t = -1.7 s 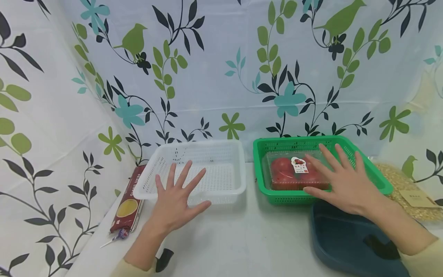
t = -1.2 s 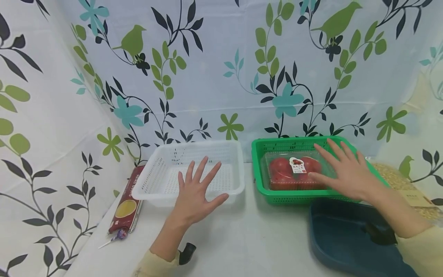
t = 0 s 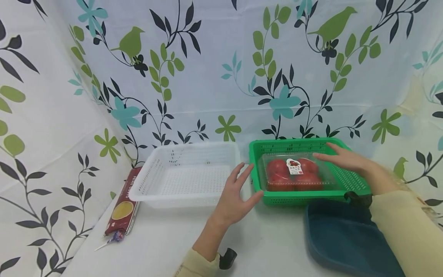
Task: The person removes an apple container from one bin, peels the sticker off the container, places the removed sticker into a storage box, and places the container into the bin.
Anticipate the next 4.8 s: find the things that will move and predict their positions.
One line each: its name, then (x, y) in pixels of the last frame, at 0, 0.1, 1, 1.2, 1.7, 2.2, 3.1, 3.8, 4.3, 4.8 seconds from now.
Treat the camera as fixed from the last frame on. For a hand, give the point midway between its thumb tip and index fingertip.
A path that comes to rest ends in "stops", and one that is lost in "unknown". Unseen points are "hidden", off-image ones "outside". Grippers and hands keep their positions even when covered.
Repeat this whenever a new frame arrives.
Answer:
clear plastic container of red fruit: (294, 172) (294, 172) (294, 172) (294, 172) (295, 170) (296, 168) (301, 163) (295, 159) (271, 176) (248, 196)
white fruit label sticker: (294, 167) (294, 167) (294, 167) (294, 167) (294, 165) (291, 162) (297, 154) (291, 147) (269, 163) (246, 183)
left hand: (254, 177) (257, 178) (264, 186) (264, 186) (264, 187) (263, 187) (263, 186) (249, 179) (216, 182) (197, 192)
right hand: (318, 149) (318, 149) (320, 160) (320, 165) (317, 163) (316, 161) (324, 150) (321, 150) (302, 166) (285, 184)

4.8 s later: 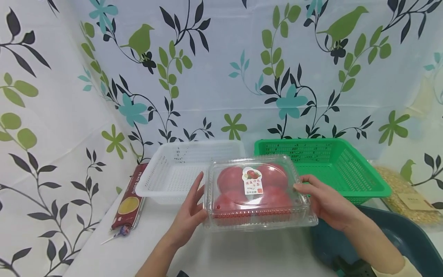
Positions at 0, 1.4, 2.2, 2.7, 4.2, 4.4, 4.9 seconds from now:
clear plastic container of red fruit: (258, 192) (253, 232) (248, 235) stops
white fruit label sticker: (253, 181) (250, 219) (247, 223) stops
left hand: (203, 189) (203, 218) (202, 220) (202, 222) (200, 212) (205, 213) (211, 219)
right hand: (292, 183) (288, 211) (281, 218) (279, 218) (285, 193) (275, 189) (247, 197)

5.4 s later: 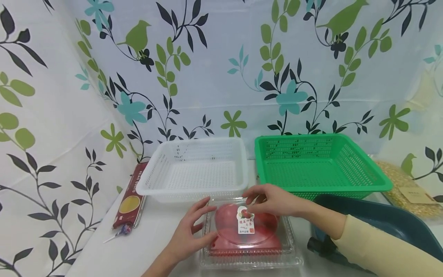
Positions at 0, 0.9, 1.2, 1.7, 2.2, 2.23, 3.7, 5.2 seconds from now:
white fruit label sticker: (246, 221) (246, 221) (246, 221) (246, 222) (246, 221) (246, 221) (251, 204) (324, 211)
right hand: (242, 203) (239, 211) (239, 212) (239, 211) (240, 210) (240, 210) (247, 193) (321, 198)

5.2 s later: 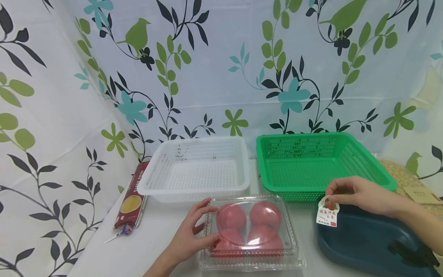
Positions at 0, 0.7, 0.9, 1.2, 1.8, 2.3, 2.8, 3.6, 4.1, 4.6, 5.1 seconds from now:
white fruit label sticker: (328, 212) (335, 231) (333, 234) (333, 234) (332, 229) stops
right hand: (325, 198) (328, 217) (327, 220) (326, 220) (328, 217) (328, 213) (326, 204) (291, 204) (283, 210) (278, 220) (276, 219)

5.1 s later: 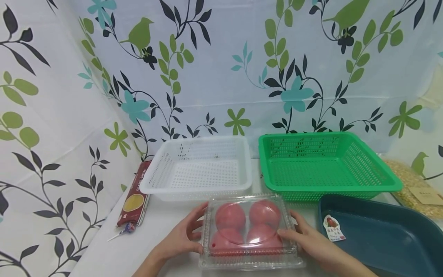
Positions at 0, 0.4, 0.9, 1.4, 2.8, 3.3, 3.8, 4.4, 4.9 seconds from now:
clear plastic container of red fruit: (248, 230) (248, 231) (250, 231) (251, 224) (252, 190) (245, 165) (232, 147) (213, 148) (204, 153)
left hand: (205, 220) (203, 218) (202, 215) (198, 211) (195, 182) (179, 185) (167, 195) (158, 190) (157, 187)
right hand: (279, 219) (279, 220) (286, 219) (291, 213) (292, 181) (278, 156) (259, 141) (237, 140) (224, 143)

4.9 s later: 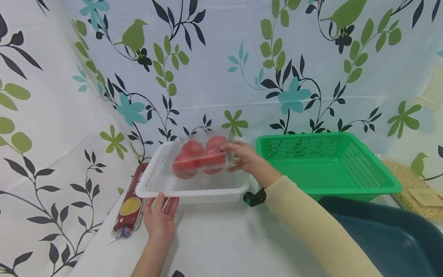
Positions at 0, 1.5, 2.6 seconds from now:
clear plastic container of red fruit: (200, 155) (191, 165) (190, 166)
right hand: (221, 145) (212, 158) (218, 152)

